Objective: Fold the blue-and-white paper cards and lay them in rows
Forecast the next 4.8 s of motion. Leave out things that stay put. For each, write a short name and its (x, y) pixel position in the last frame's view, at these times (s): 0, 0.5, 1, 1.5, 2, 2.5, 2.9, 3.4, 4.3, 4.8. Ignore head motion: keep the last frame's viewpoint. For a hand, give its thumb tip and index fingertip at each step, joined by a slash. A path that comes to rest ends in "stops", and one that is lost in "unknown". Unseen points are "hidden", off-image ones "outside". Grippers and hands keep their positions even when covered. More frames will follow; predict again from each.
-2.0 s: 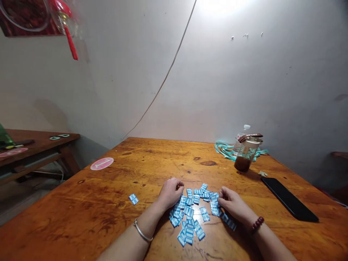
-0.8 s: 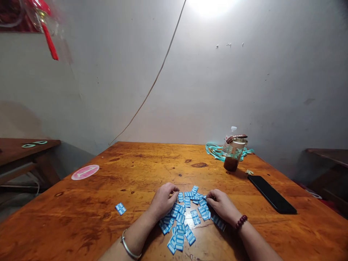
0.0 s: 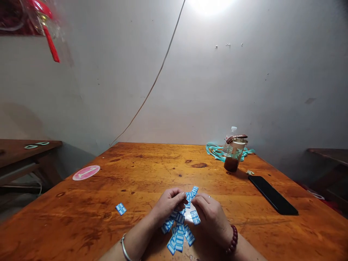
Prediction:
stack of blue-and-white paper cards: (189, 201) (187, 199) (188, 198) (185, 197) (187, 197) (180, 192) (165, 181) (167, 182) (180, 194) (186, 199)
blue-and-white paper card: hidden hidden hidden hidden hidden hidden hidden (194, 199) (185, 202) hidden
left hand: (186, 192)/(187, 200) (187, 197)/(185, 199) (189, 201)/(188, 201) (185, 195)/(184, 200) (188, 197)/(186, 201) (184, 194)/(182, 198) (168, 179)/(166, 180) (169, 180)/(169, 181) (182, 193)/(183, 194) (187, 199)/(190, 202)
right hand: (194, 205)/(193, 208) (192, 207)/(188, 207) (190, 199)/(192, 205) (191, 197)/(188, 207) (191, 200)/(191, 206) (195, 195)/(194, 201) (195, 185)/(193, 187) (194, 203)/(191, 200) (188, 196)/(188, 200) (188, 196)/(187, 201)

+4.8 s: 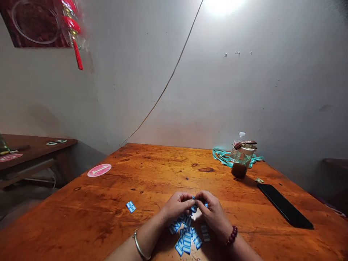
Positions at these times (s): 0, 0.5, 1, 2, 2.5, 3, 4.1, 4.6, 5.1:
stack of blue-and-white paper cards: (194, 201) (194, 203) (190, 198) (177, 185) (178, 186) (180, 189) (191, 197) (193, 197) (194, 197)
blue-and-white paper card: hidden hidden hidden hidden (186, 215) (189, 210) (197, 196) hidden hidden
left hand: (196, 202)/(198, 205) (196, 203)/(197, 206) (190, 194)/(191, 196) (178, 183)/(178, 185) (179, 184)/(179, 185) (181, 186)/(181, 188) (192, 194)/(190, 197) (193, 194)/(194, 196) (193, 196)/(193, 196)
right hand: (197, 199)/(196, 203) (196, 199)/(197, 205) (199, 195)/(199, 200) (188, 208)/(185, 205) (189, 212)/(183, 212) (194, 207)/(188, 200) (198, 195)/(201, 200) (193, 197)/(198, 205) (194, 197)/(198, 205)

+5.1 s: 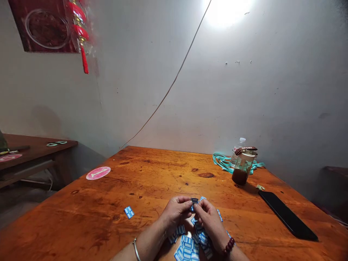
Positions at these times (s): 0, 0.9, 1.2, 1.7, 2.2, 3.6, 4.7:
stack of blue-and-white paper cards: (194, 204) (187, 199) (187, 198) (185, 197) (185, 196) hidden (196, 207)
left hand: (194, 202)/(193, 202) (188, 196)/(187, 197) (188, 196)/(186, 198) (186, 194)/(185, 196) (185, 194)/(184, 195) unknown
right hand: (194, 203)/(198, 212) (218, 198)/(216, 200) (211, 203)/(208, 201) (219, 210)/(216, 209) (221, 232)/(219, 225) (205, 234)/(200, 224) (198, 209)/(201, 211)

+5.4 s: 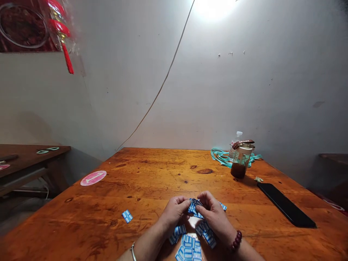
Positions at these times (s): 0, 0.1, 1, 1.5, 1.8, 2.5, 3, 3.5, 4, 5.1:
stack of blue-and-white paper cards: (194, 207) (194, 207) (196, 209) (194, 208) (195, 210) (194, 213) (196, 211) (181, 193) stops
left hand: (193, 200)/(192, 206) (193, 199)/(192, 206) (195, 205)/(194, 208) (195, 205)/(194, 207) (195, 207)/(195, 209) (193, 204)/(193, 208) (197, 208)/(198, 210) (181, 190)/(182, 190) (181, 191)/(183, 191) (182, 192)/(183, 193)
right hand: (197, 206)/(199, 203) (198, 206)/(199, 202) (197, 208)/(200, 210) (197, 204)/(198, 208) (197, 205)/(197, 209) (196, 207)/(196, 209) (197, 206)/(198, 209) (184, 238)/(178, 238) (194, 244)/(190, 234) (188, 251)/(187, 252)

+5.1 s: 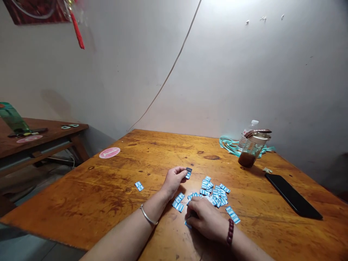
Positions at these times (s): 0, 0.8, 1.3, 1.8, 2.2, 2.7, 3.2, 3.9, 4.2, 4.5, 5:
stack of blue-and-white paper cards: (188, 173) (202, 188) (202, 188) (202, 188) (200, 185) (200, 185) (198, 185) (201, 183) (200, 184) (200, 187) (200, 183)
left hand: (189, 171)/(189, 172) (203, 187)/(202, 189) (203, 186)/(203, 189) (202, 186)/(202, 190) (202, 184)/(201, 187) (198, 179)/(203, 184) (197, 181)/(202, 186) (197, 180)/(200, 182) (198, 181)/(198, 183) (201, 185)/(201, 188) (200, 182)/(198, 185)
right hand: (191, 218)/(190, 219) (202, 188)/(202, 190) (203, 190)/(201, 186) (203, 190)/(204, 188) (203, 183)/(201, 187) (204, 182)/(204, 185) (204, 185)/(198, 180) (205, 181)/(206, 182) (205, 181)/(205, 182) (203, 184)/(202, 186) (205, 179)/(203, 184)

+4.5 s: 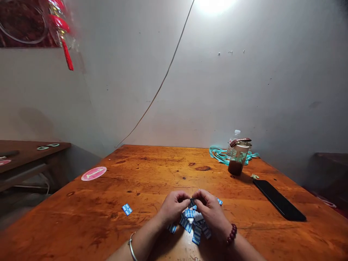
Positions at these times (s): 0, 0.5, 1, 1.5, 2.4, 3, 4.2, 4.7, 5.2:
stack of blue-and-white paper cards: (192, 202) (192, 198) (176, 194) (172, 199) stops
left hand: (193, 200)/(193, 203) (191, 197)/(190, 200) (157, 174)/(159, 175) (161, 176)/(163, 178) (171, 208)/(176, 193) (173, 202)/(174, 189) (166, 200)/(168, 200) (166, 201)/(169, 201) (168, 197)/(170, 198)
right hand: (195, 199)/(193, 201) (195, 194)/(195, 199) (178, 192)/(181, 193) (177, 194)/(174, 196) (203, 199)/(201, 197) (204, 200)/(201, 199) (179, 201)/(175, 198) (179, 202)/(175, 204) (182, 203)/(180, 199)

